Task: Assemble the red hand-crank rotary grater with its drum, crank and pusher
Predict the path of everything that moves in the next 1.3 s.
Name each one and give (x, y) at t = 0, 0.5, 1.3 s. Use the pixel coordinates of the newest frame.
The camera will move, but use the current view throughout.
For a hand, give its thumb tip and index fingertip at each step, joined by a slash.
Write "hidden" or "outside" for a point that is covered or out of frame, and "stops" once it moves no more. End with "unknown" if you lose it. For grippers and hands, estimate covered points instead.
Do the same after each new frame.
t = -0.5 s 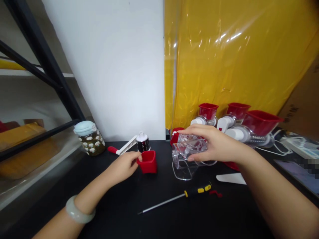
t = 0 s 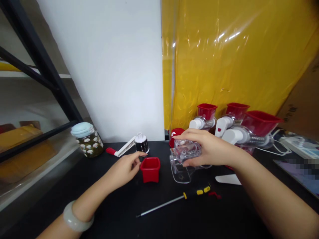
metal grater drum with white ends: (142, 144) (142, 144) (132, 131)
left hand: (140, 165)/(146, 156) (139, 126)/(139, 126) (134, 119)/(131, 119)

